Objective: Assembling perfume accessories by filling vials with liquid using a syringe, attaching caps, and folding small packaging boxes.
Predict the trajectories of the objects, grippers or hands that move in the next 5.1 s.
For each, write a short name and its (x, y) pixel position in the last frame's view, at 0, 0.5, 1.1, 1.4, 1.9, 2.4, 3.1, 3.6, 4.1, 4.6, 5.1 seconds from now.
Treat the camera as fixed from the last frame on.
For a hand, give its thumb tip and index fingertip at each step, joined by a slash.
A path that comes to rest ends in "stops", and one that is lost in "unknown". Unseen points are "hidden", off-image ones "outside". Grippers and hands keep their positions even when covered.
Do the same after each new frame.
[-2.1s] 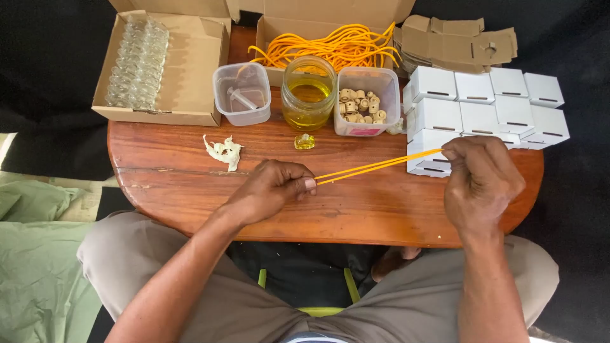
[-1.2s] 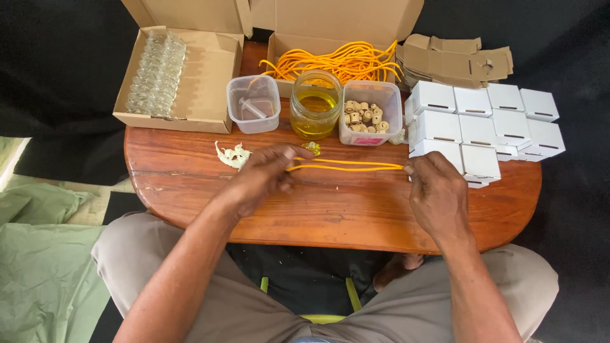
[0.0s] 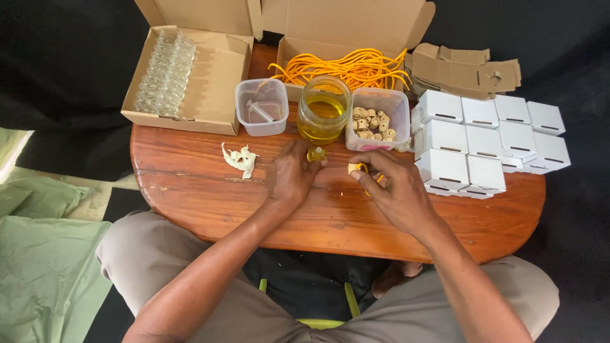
small glass vial of yellow liquid: (315, 154) (336, 180) (335, 187) (334, 184) (337, 190) (337, 190) (338, 189) (339, 191) (339, 192) (339, 193) (329, 188)
orange cord: (377, 177) (360, 170) (357, 179) (359, 178) (360, 189) stops
wooden vial cap: (356, 169) (354, 172) (350, 181) (347, 177) (350, 185) (350, 185) (350, 185) (352, 189) (350, 188) (350, 189) (344, 188)
left hand: (321, 162)/(313, 148) (344, 189)/(345, 172) (343, 196)/(345, 182) (341, 192)/(345, 177) (343, 198)/(346, 183) (343, 196)/(346, 180) (342, 197)/(347, 179) (343, 197)/(347, 184) (342, 199)/(346, 184) (342, 200)/(347, 185) (334, 195)/(339, 179)
right hand: (356, 172)/(349, 162) (358, 172)/(349, 163) (350, 181)/(348, 181) (351, 194)/(341, 160) (352, 199)/(344, 171) (348, 199)/(352, 154) (361, 188)/(344, 176) (349, 196)/(351, 187) (349, 196)/(348, 182) (353, 195)/(345, 176) (355, 189)/(346, 176)

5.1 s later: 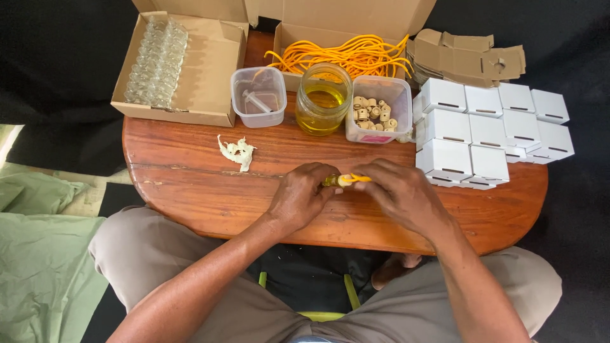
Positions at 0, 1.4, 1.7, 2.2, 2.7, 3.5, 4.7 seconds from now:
small glass vial of yellow liquid: (330, 181) (336, 184) (337, 182) (337, 177) (336, 175) (317, 147) (317, 147)
orange cord: (360, 178) (355, 183) (357, 182) hidden hidden (349, 186) (317, 175)
wooden vial cap: (345, 180) (349, 183) (350, 181) (349, 178) (351, 175) hidden (291, 184)
left hand: (335, 188)/(340, 171) (343, 189)/(343, 174) (344, 191)/(345, 176) (343, 183)/(344, 167) (340, 180)/(342, 166) (345, 186)/(341, 167) (342, 208)/(348, 193)
right hand: (357, 182)/(347, 168) (347, 185)/(345, 180) (349, 185)/(350, 181) (354, 179)/(348, 178) (354, 180)/(350, 170) (342, 191)/(339, 183) (352, 194)/(358, 206)

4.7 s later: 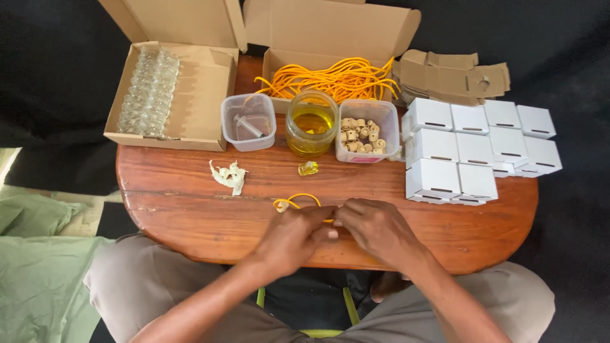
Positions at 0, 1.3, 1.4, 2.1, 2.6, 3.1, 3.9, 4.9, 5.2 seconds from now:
orange cord: (307, 197) (335, 205) (335, 207) (338, 211) (341, 211) (340, 212) (340, 212) (339, 198) (339, 201)
left hand: (333, 230)/(338, 214) (322, 210)/(330, 210) (324, 213)/(332, 210) (332, 217)/(339, 211) (333, 216)/(333, 230) (334, 217)/(340, 216) (337, 214)/(342, 212) (332, 206)/(335, 201) (332, 205)/(334, 202)
right hand: (342, 216)/(348, 227) (357, 199)/(352, 194) (357, 200)/(351, 197) (365, 180)/(357, 174) (375, 120)/(362, 124) (366, 128)/(368, 131) (377, 140)/(373, 140) (351, 195)/(349, 186) (349, 200)/(349, 191)

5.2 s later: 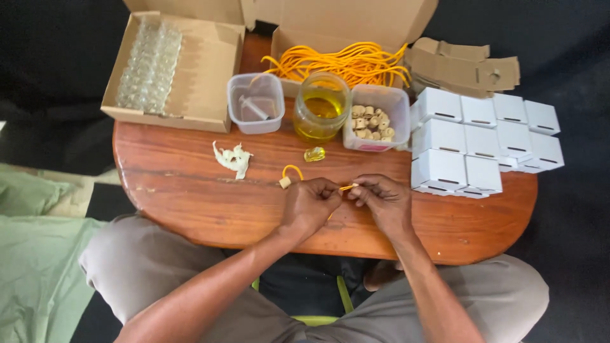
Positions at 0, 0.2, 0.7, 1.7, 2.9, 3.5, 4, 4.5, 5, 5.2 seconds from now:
orange cord: (344, 189) (345, 189) (345, 190) (341, 190) (295, 168) stops

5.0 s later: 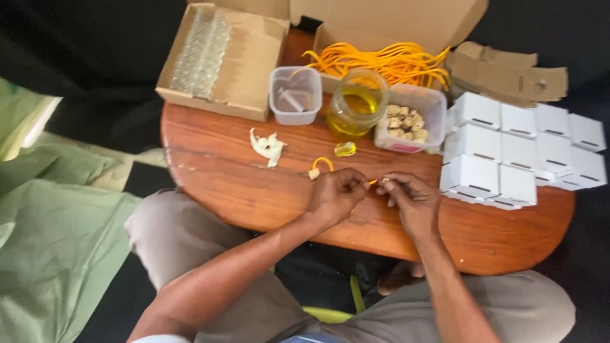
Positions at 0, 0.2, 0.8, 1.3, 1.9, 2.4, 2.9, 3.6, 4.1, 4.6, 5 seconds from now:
orange cord: (324, 160) (324, 160) (324, 160) (324, 160) (329, 163) (400, 181) (437, 194) (383, 176) (392, 185) stops
wooden vial cap: (314, 173) (314, 173) (314, 173) (314, 173) (314, 173) hidden hidden (362, 180) stops
tiny wooden bead: (385, 180) (381, 183) (379, 184) (374, 187) (377, 192) hidden hidden (374, 178) (374, 179) (372, 184) (374, 180)
left hand: (361, 186)/(367, 180) (362, 188)/(366, 182) (365, 191)/(369, 189) (366, 189)/(371, 190) (373, 197)/(374, 193) (374, 185)/(375, 179) (374, 190)/(377, 185) (368, 192)/(367, 170) (370, 188)/(370, 167) (370, 187)/(368, 170) (366, 185)/(367, 167)
right hand: (387, 182)/(386, 174) (381, 185)/(381, 177) (376, 186)/(379, 178) (369, 190)/(372, 182) (383, 187)/(378, 189) (431, 172)/(429, 176) (562, 177)/(552, 179) (381, 176)/(374, 176) (377, 183)/(373, 176) (372, 185)/(367, 182) (376, 183)/(371, 176)

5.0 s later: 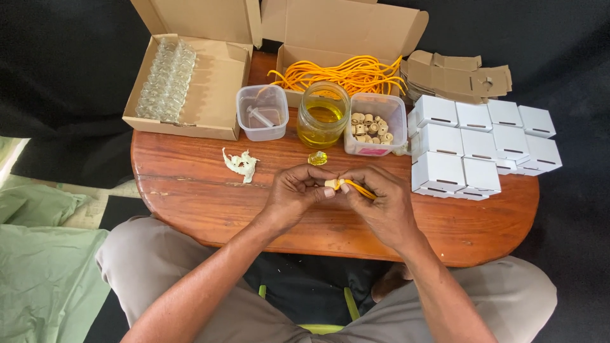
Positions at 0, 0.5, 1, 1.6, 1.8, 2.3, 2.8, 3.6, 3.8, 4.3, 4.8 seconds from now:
small glass vial of yellow liquid: (317, 158) (317, 158) (317, 158) (317, 158) (317, 158) (317, 158) (318, 160) (337, 184) (337, 186) stops
orange cord: (359, 189) (349, 190) (366, 194) (354, 193) (352, 195) (366, 190) (370, 180) (371, 179) (369, 181) stops
wooden vial cap: (332, 184) (331, 189) (337, 192) (342, 188) (343, 187) (347, 184) (350, 176) (350, 177) (349, 180) (350, 185) (349, 185)
tiny wooden bead: (341, 182) hidden hidden hidden hidden (353, 182) (357, 173) (358, 174) (356, 176) (357, 182) (359, 183)
left hand: (337, 189)/(336, 172) (342, 196)/(342, 167) (345, 199)/(345, 182) (339, 192)/(337, 176) (339, 196)/(330, 168) (321, 175)/(304, 155) (323, 167)/(316, 155) (342, 190)/(343, 177) (341, 191)/(342, 177) (340, 196)/(344, 183) (338, 195)/(342, 182)
right hand: (343, 186)/(337, 178) (343, 188)/(332, 179) (346, 190)/(343, 188) (342, 197)/(336, 184) (343, 202)/(334, 188) (349, 190)/(346, 177) (354, 178)/(345, 169) (354, 178)/(344, 168) (352, 180)/(342, 171) (347, 188)/(344, 179) (345, 197)/(343, 169)

